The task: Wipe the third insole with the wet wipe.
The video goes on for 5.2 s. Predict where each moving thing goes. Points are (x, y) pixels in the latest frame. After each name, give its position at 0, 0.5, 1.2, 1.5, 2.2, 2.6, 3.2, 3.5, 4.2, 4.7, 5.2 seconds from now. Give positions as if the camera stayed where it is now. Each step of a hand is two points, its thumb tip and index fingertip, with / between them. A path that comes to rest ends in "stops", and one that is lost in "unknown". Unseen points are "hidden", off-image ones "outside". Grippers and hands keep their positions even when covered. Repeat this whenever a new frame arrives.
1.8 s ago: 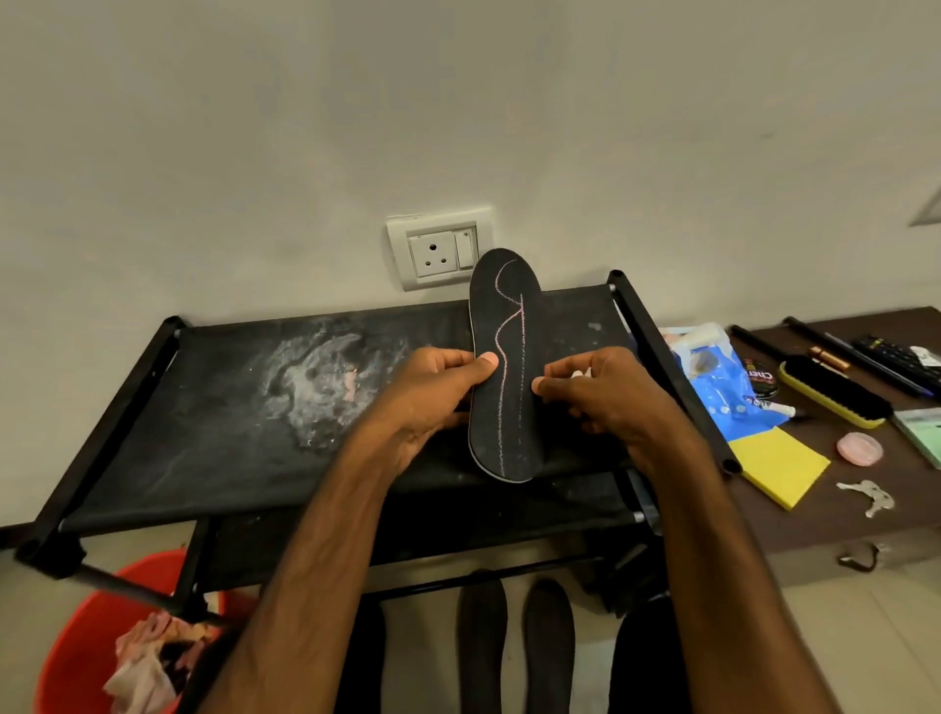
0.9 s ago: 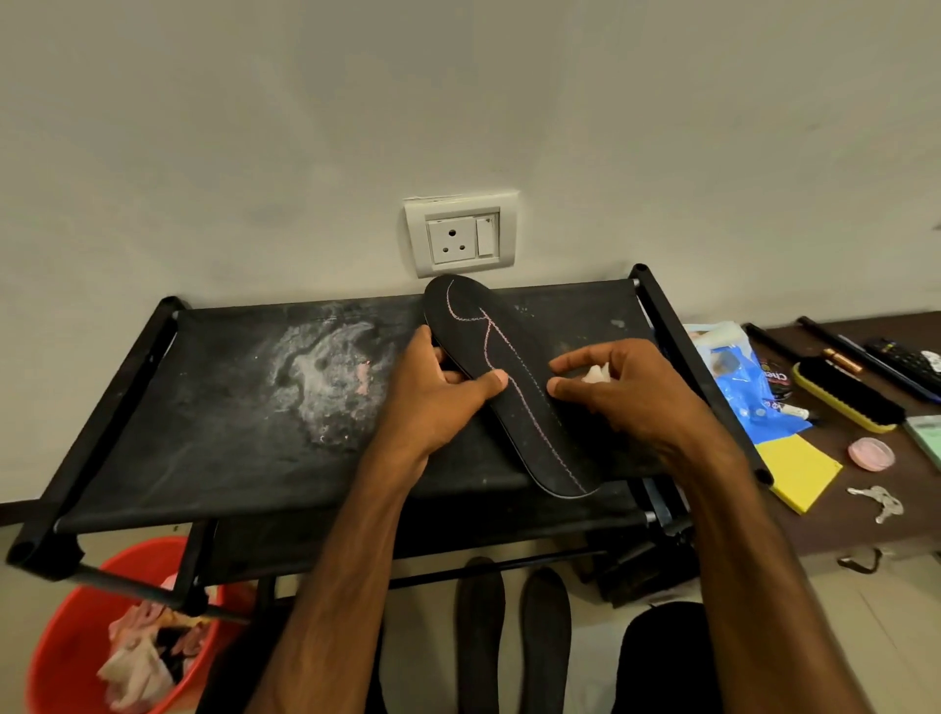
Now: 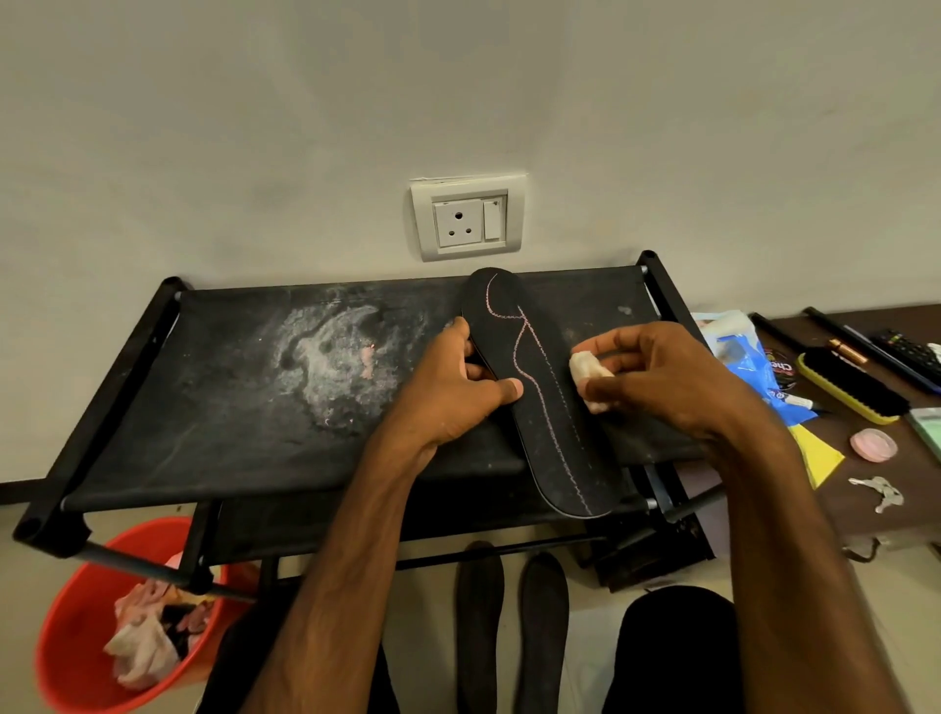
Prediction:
black insole: (538, 393) (534, 389) (554, 392) (544, 389) (507, 364) (541, 387) (508, 427) (506, 427) (504, 429) (504, 436) (509, 444)
crumpled white wet wipe: (590, 377) (584, 371) (597, 368) (596, 359) (577, 328) (553, 342) (445, 369) (452, 374) (458, 374) (455, 374) (445, 391)
left hand: (525, 388)/(498, 330) (513, 378)/(460, 293) (534, 389)/(481, 320) (452, 336)/(425, 283) (430, 358)/(394, 288) (490, 411)/(437, 338) (480, 445)/(443, 372) (482, 445)/(445, 368) (481, 448)/(446, 369) (481, 449)/(438, 364) (480, 449)/(439, 363)
right hand: (589, 393)/(577, 364) (576, 385)/(569, 355) (580, 381)/(578, 355) (583, 376)/(570, 345) (558, 322)/(551, 309) (537, 347)/(535, 317) (424, 375)/(419, 366) (439, 380)/(419, 375) (444, 388)/(419, 376) (444, 383)/(422, 382) (427, 407)/(409, 401)

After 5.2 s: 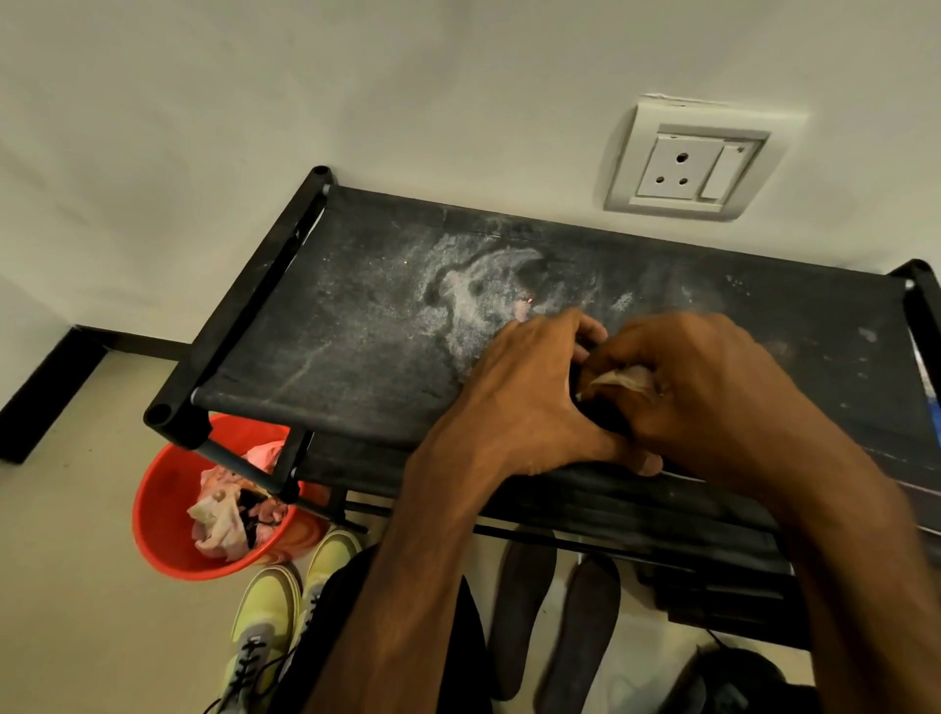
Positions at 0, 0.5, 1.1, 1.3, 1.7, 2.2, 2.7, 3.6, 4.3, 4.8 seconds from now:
black insole: (698, 474) (706, 463) (707, 461) (693, 466) (705, 463) (705, 467) (707, 460) (711, 462) (715, 450) (730, 430)
crumpled white wet wipe: (620, 381) (645, 368) (648, 374) (641, 387) (652, 383) (653, 394) (667, 383) (682, 403) (700, 377) (750, 372)
left hand: (663, 471)/(613, 343) (664, 470)/(613, 336) (661, 469)/(614, 334) (661, 468)/(614, 333) (663, 469)/(614, 332) (663, 470)/(613, 334) (663, 470)/(614, 335) (663, 469)/(617, 335) (665, 470)/(621, 338) (666, 470)/(639, 350)
right hand: (592, 394)/(571, 381) (611, 374)/(593, 364) (614, 387)/(593, 378) (609, 403)/(585, 395) (613, 399)/(591, 384) (619, 414)/(596, 405) (631, 408)/(612, 397) (644, 429)/(621, 415) (655, 390)/(643, 380) (741, 386)/(719, 348)

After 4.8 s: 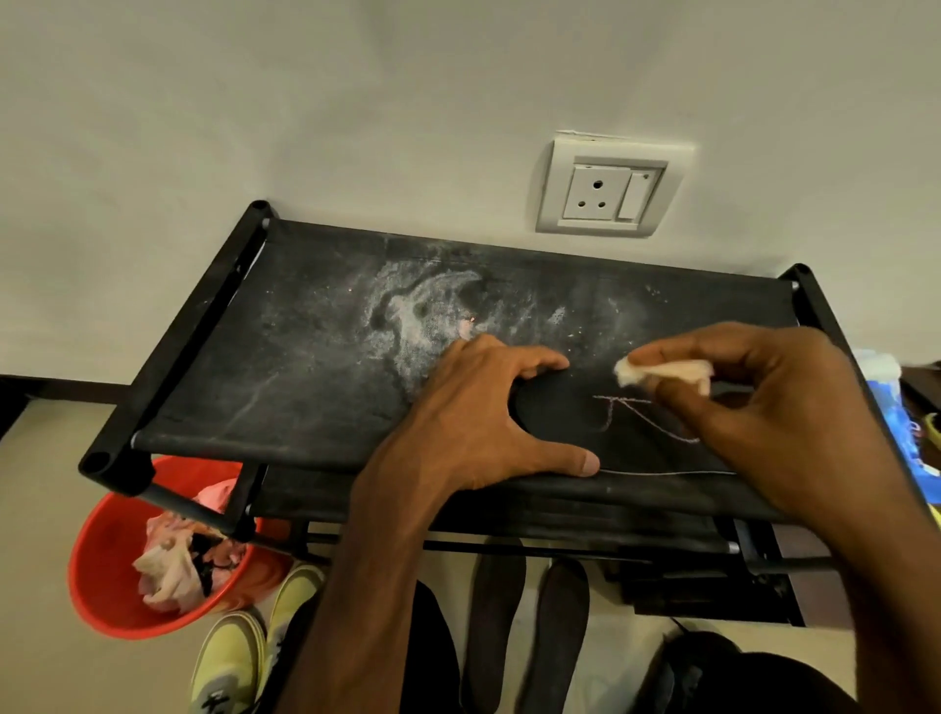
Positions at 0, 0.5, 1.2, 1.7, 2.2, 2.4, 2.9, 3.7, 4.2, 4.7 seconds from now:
black insole: (654, 427) (622, 373) (599, 385) (581, 428) (690, 387) (597, 415) (602, 427) (625, 407) (640, 366) (604, 407)
crumpled white wet wipe: (663, 374) (599, 418) (603, 428) (561, 371) (532, 380) (563, 344) (547, 381) (620, 369) (622, 421) (588, 349)
left hand: (602, 468)/(573, 360) (589, 457)/(546, 349) (586, 457)/(544, 347) (582, 457)/(514, 317) (578, 455)/(496, 299) (583, 450)/(503, 307) (586, 450)/(525, 322) (597, 447)/(549, 330) (602, 448)/(571, 329) (601, 447)/(567, 333)
right hand: (656, 386)/(636, 354) (586, 422)/(567, 408) (578, 443)/(547, 431) (555, 381)/(522, 364) (520, 392)/(483, 377) (551, 350)/(526, 337) (559, 395)/(514, 386) (616, 381)/(592, 360) (602, 425)/(593, 417) (583, 348)/(565, 337)

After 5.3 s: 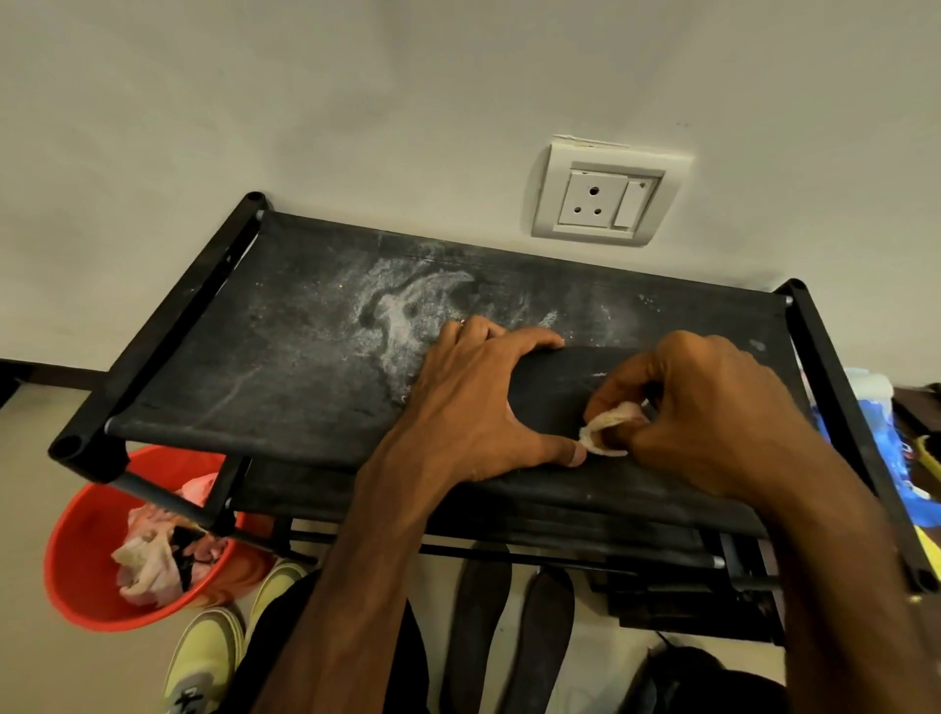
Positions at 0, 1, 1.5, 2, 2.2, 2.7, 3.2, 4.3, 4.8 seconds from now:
black insole: (588, 383) (609, 424) (597, 425) (563, 413) (563, 384) (651, 413) (606, 380) (581, 388) (564, 398)
crumpled white wet wipe: (610, 425) (587, 372) (588, 398) (568, 366) (589, 406) (670, 380) (602, 397) (607, 435) (575, 349)
left hand: (587, 456)/(563, 333) (585, 453)/(558, 330) (585, 455)/(558, 332) (583, 460)/(558, 337) (586, 460)/(560, 342) (627, 462)/(585, 324) (592, 447)/(560, 335) stops
right hand: (589, 428)/(583, 418) (579, 370)/(571, 357) (578, 404)/(560, 390) (561, 364)/(548, 349) (576, 413)/(563, 402) (657, 377)/(656, 370) (596, 400)/(586, 380) (589, 441)/(585, 433) (571, 352)/(563, 334)

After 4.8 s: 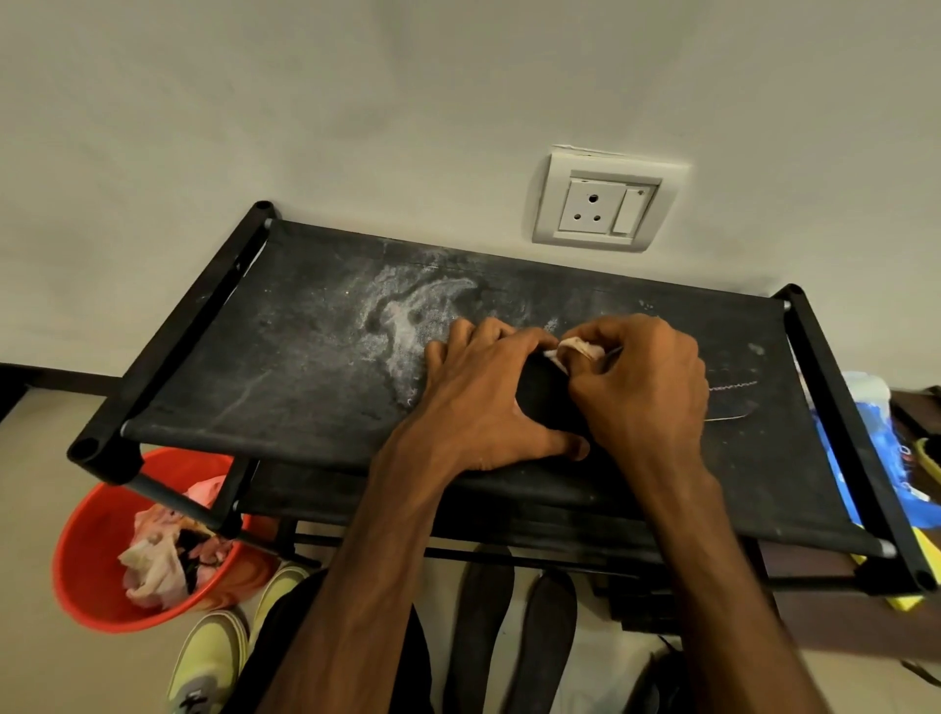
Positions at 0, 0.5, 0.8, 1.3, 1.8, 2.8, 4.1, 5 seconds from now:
black insole: (566, 400) (583, 389) (573, 385) (572, 398) (572, 389) (580, 388) stops
crumpled white wet wipe: (576, 352) (613, 434) (599, 408) (596, 383) (605, 397) (629, 418) (649, 359) (631, 413)
left hand: (589, 449)/(563, 336) (590, 446)/(563, 340) (590, 447)/(569, 340) (588, 446)/(567, 339) (587, 448)/(569, 341) (589, 448)/(569, 339) (622, 435)/(582, 323) (617, 431)/(586, 340)
right hand: (572, 355)/(564, 338) (595, 430)/(603, 427) (596, 393)/(600, 392) (581, 376)/(597, 379) (604, 385)/(607, 382) (611, 412)/(630, 407) (651, 350)/(641, 338) (626, 430)/(614, 408)

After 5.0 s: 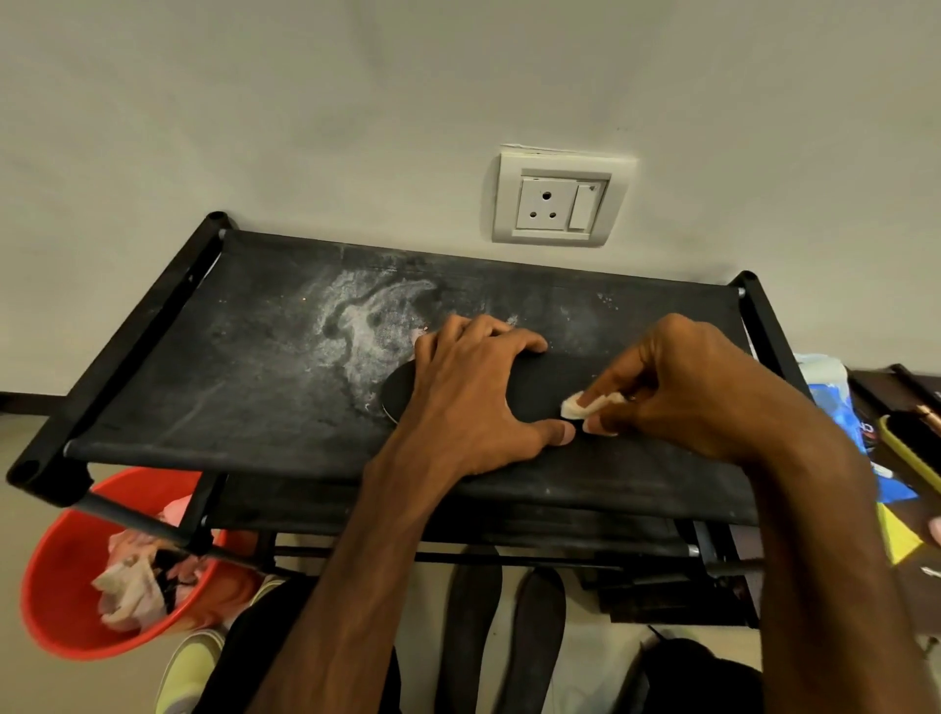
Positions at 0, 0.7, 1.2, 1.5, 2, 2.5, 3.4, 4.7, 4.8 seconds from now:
black insole: (547, 386) (546, 386) (541, 391) (547, 390) (552, 391) (549, 390) (552, 392) (507, 399) (507, 399)
crumpled white wet wipe: (590, 406) (578, 410) (580, 382) (597, 397) (617, 409) (604, 355) (634, 419) (636, 383) (638, 379)
left hand: (577, 425)/(546, 337) (577, 428)/(549, 338) (577, 425)/(552, 336) (576, 428)/(560, 336) (578, 429)/(558, 337) (576, 429)/(559, 340) (578, 429)/(560, 338) (665, 401)/(661, 349) (657, 392)/(659, 353)
right hand: (586, 424)/(574, 403) (580, 426)/(566, 412) (574, 392)/(567, 375) (591, 399)/(583, 382) (611, 421)/(604, 403) (594, 357)/(595, 344) (632, 433)/(624, 415) (682, 372)/(657, 360) (691, 366)/(664, 347)

